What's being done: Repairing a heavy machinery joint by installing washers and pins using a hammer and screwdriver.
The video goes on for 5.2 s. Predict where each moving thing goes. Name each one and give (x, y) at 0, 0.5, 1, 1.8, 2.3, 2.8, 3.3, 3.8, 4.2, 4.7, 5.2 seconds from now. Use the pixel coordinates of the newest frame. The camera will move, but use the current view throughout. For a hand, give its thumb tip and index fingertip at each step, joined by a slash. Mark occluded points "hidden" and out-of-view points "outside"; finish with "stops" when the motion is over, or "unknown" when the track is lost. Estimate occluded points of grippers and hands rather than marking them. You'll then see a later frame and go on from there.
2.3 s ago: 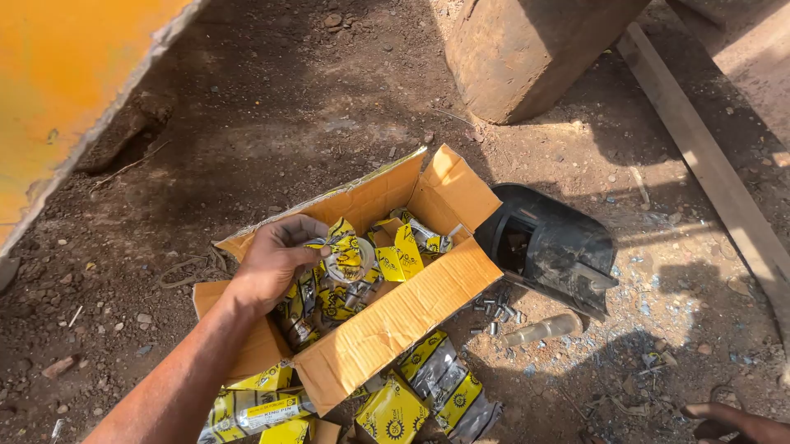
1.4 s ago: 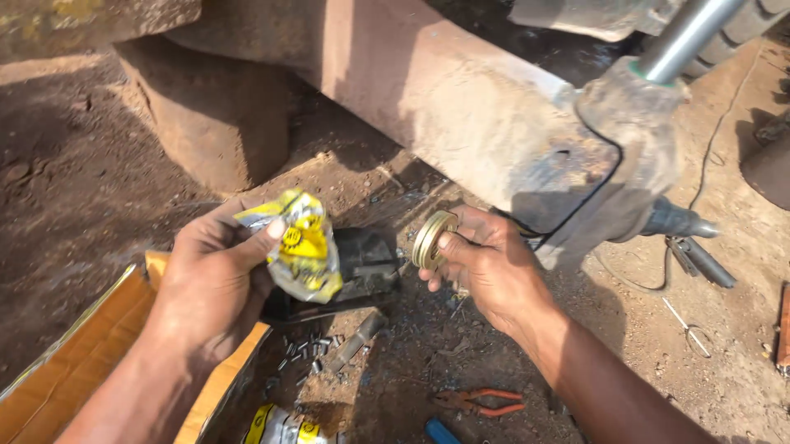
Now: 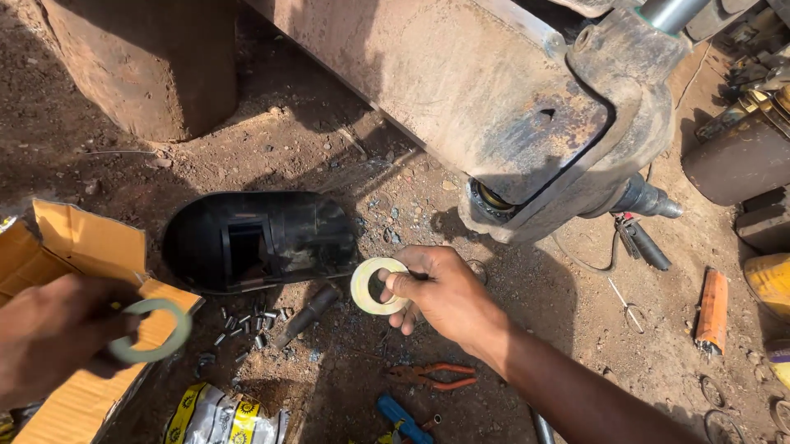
stack of large brass washers: (380, 286) (413, 346) (478, 386) (502, 405) (495, 397) (491, 397) (497, 397) (508, 405) (502, 405) (489, 402) (483, 389)
black and brass thrust bearing: (494, 197) (494, 197) (511, 194) (513, 198) (502, 193) (503, 194) (505, 193) (510, 200) (502, 196) (506, 199) (500, 197)
left hand: (135, 319)/(139, 319) (409, 252)/(416, 202) (517, 218)/(515, 180) (519, 214)/(518, 182) (515, 208)/(510, 178) (510, 213)/(507, 177) (513, 211)/(505, 183) (509, 214)/(497, 188) (510, 207)/(491, 177) (513, 212)/(509, 185) (517, 219)/(516, 188)
right hand: (390, 281)/(379, 275) (414, 345)/(421, 347) (475, 385)/(482, 377) (496, 399)/(503, 395) (491, 394)/(498, 392) (487, 396)/(493, 391) (499, 395)/(496, 388) (507, 404)/(497, 386) (501, 405)/(504, 397) (490, 403)/(494, 397) (486, 388)/(483, 367)

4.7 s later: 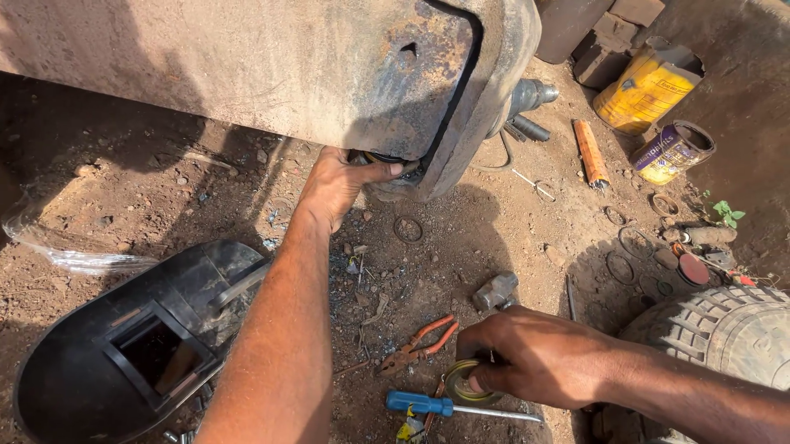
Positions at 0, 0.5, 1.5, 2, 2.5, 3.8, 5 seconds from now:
stack of large brass washers: (472, 382) (461, 376) (453, 358) (428, 355) hidden (368, 267) (464, 296)
black and brass thrust bearing: (386, 162) (379, 162) (386, 167) (389, 174) (296, 192) (333, 217) (429, 268)
left hand: (401, 174)/(383, 144) (407, 180)/(390, 143) (396, 194)/(372, 165) (383, 167)/(372, 180) (290, 185)/(296, 184) (332, 209)/(343, 224) (382, 183)/(351, 159)
right hand: (473, 385)/(473, 370) (464, 376)/(450, 351) (453, 358)/(455, 355) (427, 358)/(439, 357) (422, 276)/(404, 198) (355, 212)/(354, 253) (436, 278)/(443, 282)

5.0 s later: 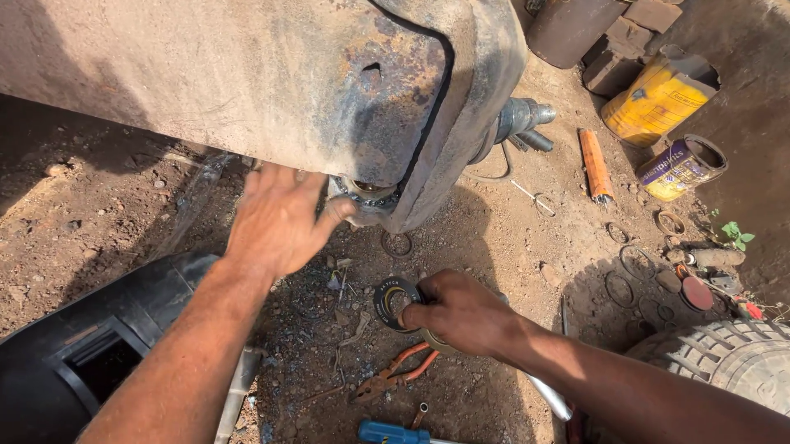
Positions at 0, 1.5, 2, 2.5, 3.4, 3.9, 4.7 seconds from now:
stack of large brass washers: (434, 337) (383, 288) (383, 307) (375, 315) (374, 308) hidden hidden
black and brass thrust bearing: (399, 303) (358, 237) (353, 208) (356, 194) stops
left hand: (353, 209)/(324, 180) (335, 247)/(347, 260) (328, 211)/(332, 224) (337, 208)/(340, 194) (374, 203)/(371, 198) (371, 204)/(356, 178) (364, 202)/(357, 181)
right hand: (404, 317)/(415, 318) (357, 249)/(362, 263) (351, 284)/(362, 261) (349, 291)/(386, 213) (344, 279)/(392, 202) stops

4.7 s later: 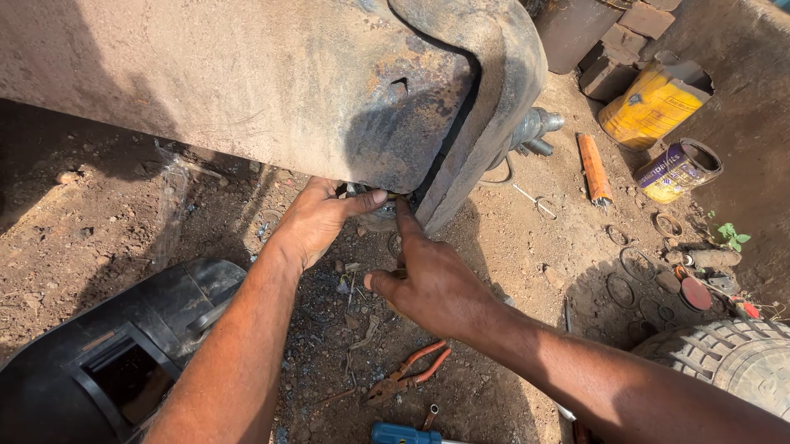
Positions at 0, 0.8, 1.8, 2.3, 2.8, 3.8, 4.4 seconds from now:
left hand: (383, 199)/(372, 179) (376, 194)/(341, 180) (380, 194)/(358, 186) (382, 196)/(362, 189) (385, 199)/(360, 192) (375, 196)/(363, 191) (378, 198)/(370, 187)

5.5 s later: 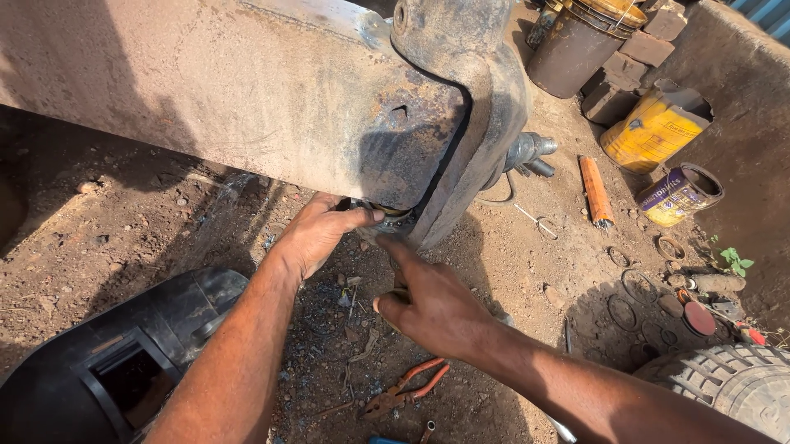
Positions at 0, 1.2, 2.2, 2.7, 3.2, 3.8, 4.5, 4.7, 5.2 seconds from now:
stack of large brass washers: hidden (307, 330) (347, 308) (353, 299) (353, 304) (351, 299) (348, 296) (357, 298) (337, 313)
left hand: (377, 219)/(380, 208) (300, 330)/(294, 339) (304, 310)/(311, 315) (361, 334)/(351, 325) (377, 355)/(352, 291) (371, 334)/(347, 297) (370, 340)/(344, 285) (364, 341)/(352, 319) outside
right hand: (381, 304)/(385, 243) (341, 340)/(329, 292) (367, 297)/(348, 289) (365, 288)/(337, 288) (360, 304)/(352, 255) (362, 291)/(327, 289) (365, 286)/(338, 272) (363, 290)/(327, 271) (339, 311)/(322, 290)

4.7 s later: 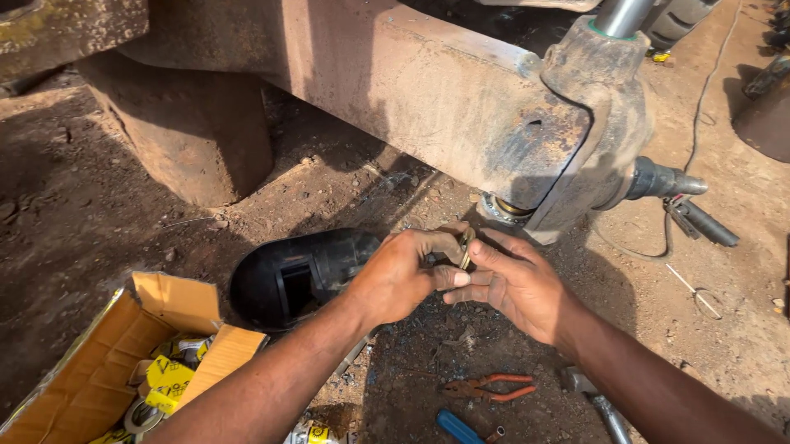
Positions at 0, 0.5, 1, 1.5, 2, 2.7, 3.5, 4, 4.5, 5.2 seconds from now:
stack of large brass washers: (468, 250) (448, 275) (454, 305) (447, 300) (451, 305) (422, 303) (438, 263) (439, 278) (438, 287) (443, 287)
stack of small brass washers: hidden hidden hidden hidden hidden (127, 390) (405, 245) (404, 263) (408, 257) (407, 256)
left hand: (465, 281)/(460, 266) (103, 298)/(111, 295) (112, 415)/(116, 417) (128, 428)/(126, 434) (142, 415)/(136, 409) (128, 391)/(137, 387) (388, 278)/(397, 223) (396, 293)/(379, 270) (405, 285)/(401, 248) (399, 282)/(395, 242)
right hand: (474, 241)/(451, 230) (450, 270)/(440, 257) (454, 302)/(451, 288) (448, 298)/(446, 283) (446, 301)/(452, 290) (411, 279)/(398, 287) (406, 259)/(392, 236) (409, 270)/(394, 264) (435, 243)/(405, 261) (433, 246)/(402, 253)

